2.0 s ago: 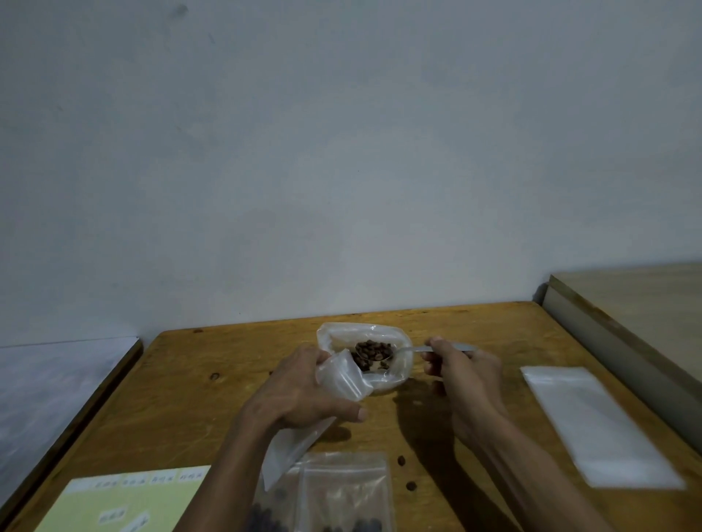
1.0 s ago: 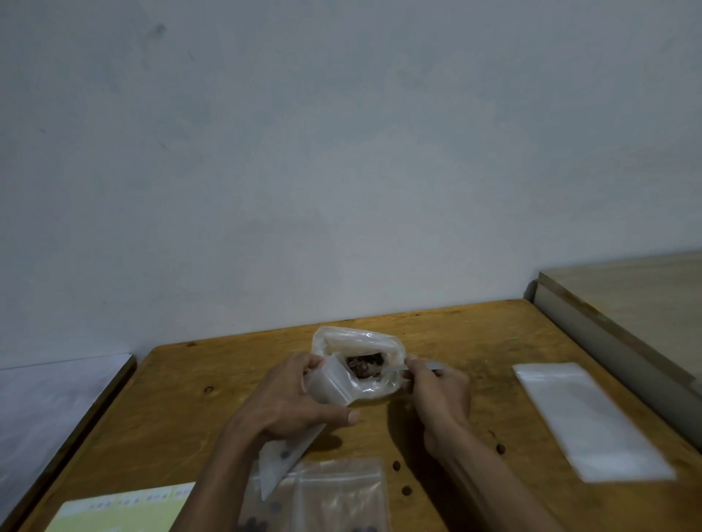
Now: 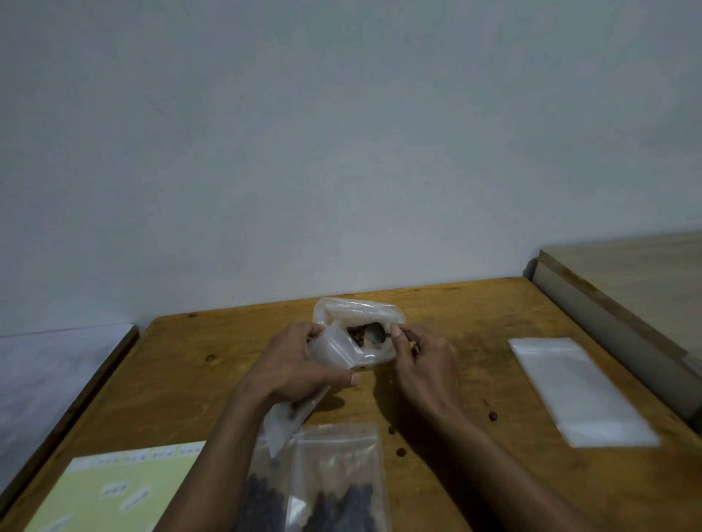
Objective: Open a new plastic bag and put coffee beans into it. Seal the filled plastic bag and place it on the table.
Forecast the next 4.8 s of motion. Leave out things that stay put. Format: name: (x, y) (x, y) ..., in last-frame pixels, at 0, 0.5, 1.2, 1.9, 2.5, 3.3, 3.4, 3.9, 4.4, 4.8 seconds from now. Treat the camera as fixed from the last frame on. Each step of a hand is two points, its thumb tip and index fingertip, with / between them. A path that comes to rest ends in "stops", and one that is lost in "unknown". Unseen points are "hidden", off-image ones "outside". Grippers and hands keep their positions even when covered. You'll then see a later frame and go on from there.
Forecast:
metal spoon: (392, 335) (397, 339) (399, 311) hidden hidden (391, 345) stops
translucent zip pouch: (308, 387) (304, 390) (295, 380) (286, 340) (244, 413) outside (261, 499) stops
left hand: (358, 378)/(322, 319) (354, 384)/(321, 325) (346, 370)/(306, 314) (292, 319)/(279, 306) (272, 334)/(279, 336) (242, 435)/(213, 407) (254, 413)/(232, 385) (505, 367)/(494, 356) (547, 394)/(529, 354) (544, 397)/(535, 359)
right hand: (395, 325)/(391, 322) (413, 329)/(409, 331) (413, 298)/(403, 305) (336, 283)/(335, 296) (290, 333)/(291, 339) (266, 429)/(295, 380) (291, 415)/(311, 373) (539, 356)/(554, 339) (559, 384)/(599, 350) (562, 379)/(605, 355)

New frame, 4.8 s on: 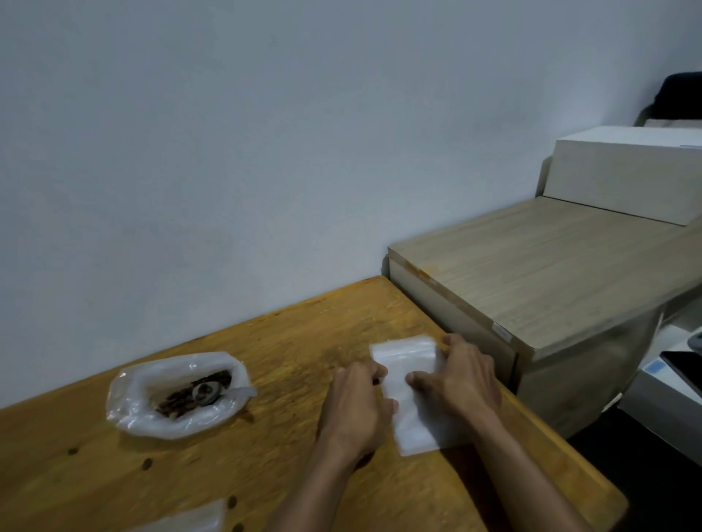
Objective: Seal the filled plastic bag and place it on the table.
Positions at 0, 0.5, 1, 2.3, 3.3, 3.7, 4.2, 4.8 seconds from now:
metal spoon: (229, 392) (229, 392) (229, 392) (229, 392) (229, 392) (229, 392) (217, 375) (207, 388)
translucent zip pouch: (418, 395) (413, 385) (206, 441) (84, 471) (64, 508) (32, 513) (67, 503) (74, 505)
left hand: (393, 399)/(383, 362) (387, 380)/(362, 347) (215, 362)/(221, 360) (96, 399)/(70, 456) (142, 497)/(130, 384) (118, 482)/(100, 402) (141, 463)/(129, 393) (152, 464)/(126, 393)
right hand: (405, 376)/(439, 339) (421, 324)/(420, 327) (246, 358)/(248, 337) (130, 398)/(123, 420) (176, 426)/(130, 403) (203, 424)/(240, 383) (223, 360)/(224, 354) (209, 400)/(206, 385)

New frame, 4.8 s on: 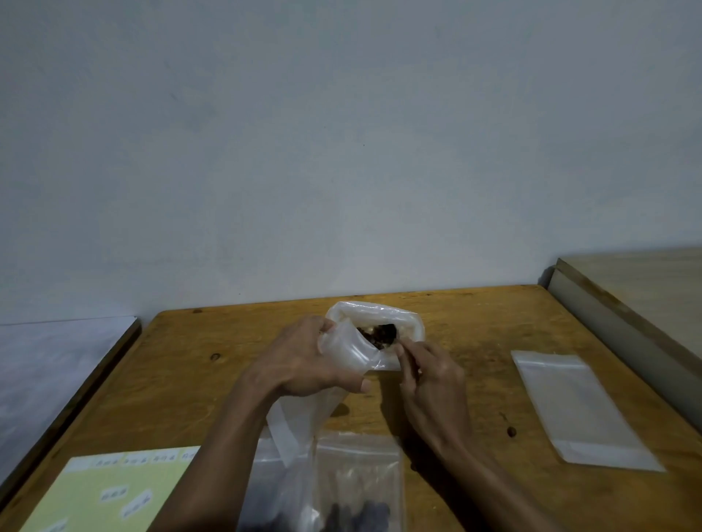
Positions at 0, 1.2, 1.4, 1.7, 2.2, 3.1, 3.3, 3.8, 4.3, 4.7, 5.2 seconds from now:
metal spoon: (396, 341) (417, 319) (412, 319) (416, 343) (413, 350) (421, 336) (415, 352) (428, 345) (408, 322) (408, 356) (417, 364)
translucent zip pouch: (313, 395) (315, 397) (318, 396) (320, 397) (313, 398) (314, 398) (320, 395) (312, 399) (317, 395) (301, 332) (353, 312)
left hand: (368, 387)/(334, 323) (370, 381)/(331, 321) (371, 379)/(331, 315) (372, 386)/(337, 312) (365, 393)/(334, 315) (365, 387)/(332, 316) (369, 394)/(343, 316) (363, 392)/(334, 318) (366, 386)/(334, 317) (338, 337)/(288, 277) (335, 292)/(320, 276)
right hand: (400, 352)/(396, 338) (445, 304)/(438, 310) (431, 302)/(420, 313) (423, 339)/(413, 338) (437, 342)/(427, 346) (432, 326)/(421, 324) (432, 342)/(420, 352) (457, 337)/(449, 343) (429, 307)/(417, 312) (422, 340)/(433, 328) (380, 269)/(377, 273)

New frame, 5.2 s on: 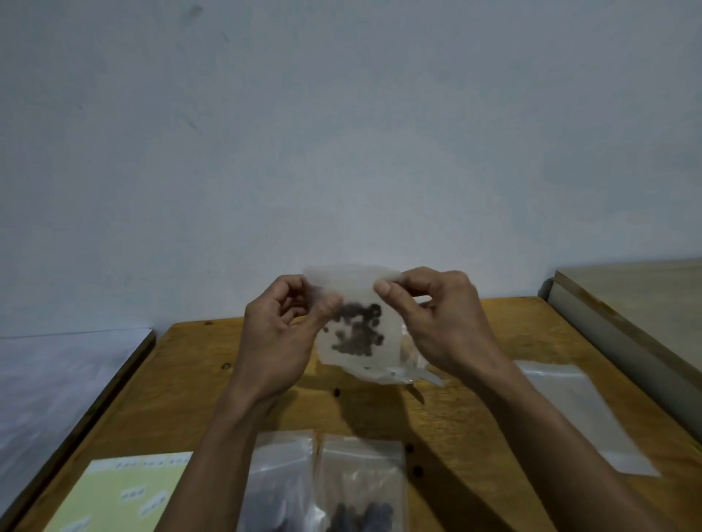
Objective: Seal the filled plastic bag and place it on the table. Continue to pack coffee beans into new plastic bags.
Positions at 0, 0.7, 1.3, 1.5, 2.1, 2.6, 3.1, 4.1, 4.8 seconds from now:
translucent zip pouch: (355, 318) (372, 368) (381, 429) (359, 503) (351, 478) stops
translucent zip pouch: (584, 417) (584, 417) (584, 417) (584, 417) (584, 417) (574, 417) (566, 385) (374, 366) (394, 366)
left hand: (339, 301)/(326, 287) (364, 314)/(365, 321) (350, 359)/(341, 363) (341, 426)/(324, 425) (426, 386)/(413, 377) (558, 410)/(535, 387) (542, 332)/(522, 330) (381, 314)/(367, 332) (375, 351)/(341, 374)
right hand: (380, 280)/(378, 284) (379, 321)/(377, 321) (391, 355)/(391, 357) (379, 428)/(386, 421) (454, 376)/(454, 363) (556, 400)/(594, 384) (591, 348)/(585, 345) (377, 332)/(366, 328) (413, 341)/(414, 332)

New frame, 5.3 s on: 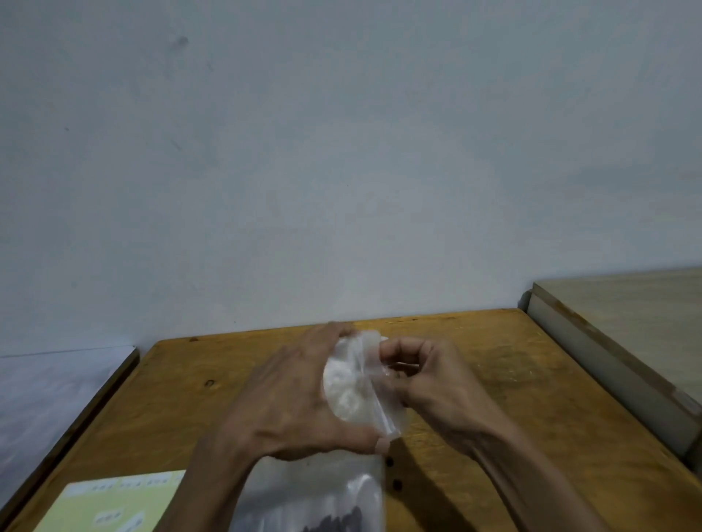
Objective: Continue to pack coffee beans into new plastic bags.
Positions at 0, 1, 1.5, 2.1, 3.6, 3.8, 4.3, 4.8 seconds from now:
metal spoon: hidden hidden (389, 377) (383, 373) (412, 359) (410, 359) (400, 349) (392, 382)
translucent zip pouch: (351, 400) (344, 420) (299, 415) (295, 419) (298, 415) (298, 417) (296, 415) (304, 410)
left hand: (391, 447)/(364, 326) (374, 453)/(361, 350) (349, 428)/(330, 346) (347, 423)/(322, 348) (340, 427)/(321, 344) (341, 427)/(320, 344) (343, 423)/(324, 346) (345, 430)/(329, 339)
right hand: (367, 388)/(366, 371) (360, 401)/(342, 384) (400, 379)/(404, 386) (390, 415)/(385, 376) (446, 354)/(438, 358) (449, 351)/(445, 354) (423, 344)/(415, 339) (413, 372)/(403, 377)

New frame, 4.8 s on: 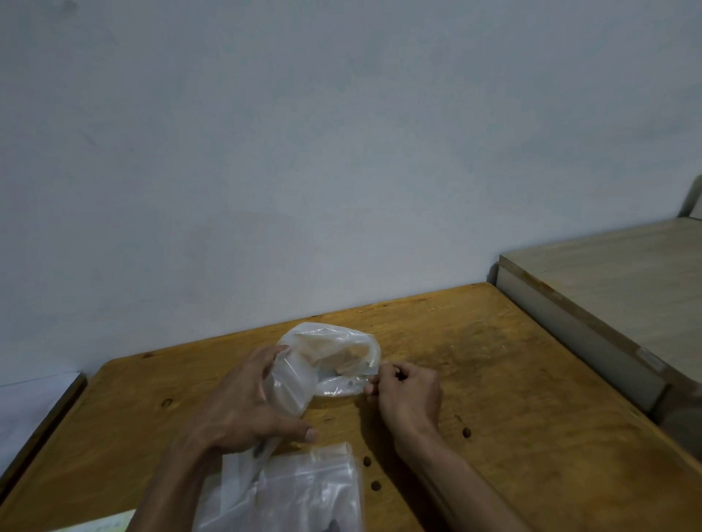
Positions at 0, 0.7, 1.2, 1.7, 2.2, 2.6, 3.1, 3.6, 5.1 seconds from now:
metal spoon: (364, 376) (379, 345) (339, 344) (368, 328) (355, 360) (364, 356) (366, 375) (363, 380) (380, 344)
translucent zip pouch: (262, 428) (257, 435) (257, 439) (254, 433) (248, 445) (248, 447) (257, 430) (258, 432) (256, 403)
left hand: (314, 440)/(292, 340) (313, 426)/(293, 365) (317, 434)/(292, 358) (302, 420)/(298, 384) (311, 428)/(297, 372) (311, 432)/(291, 372) (312, 427)/(296, 349) (308, 444)/(293, 352) (306, 400)/(277, 330)
right hand: (385, 364)/(374, 371) (414, 335)/(410, 336) (374, 321)/(364, 331) (385, 317)/(381, 318) (360, 334)/(354, 334) (369, 362)/(367, 365) (385, 369)/(375, 383) (391, 381)/(382, 388) (425, 340)/(416, 349)

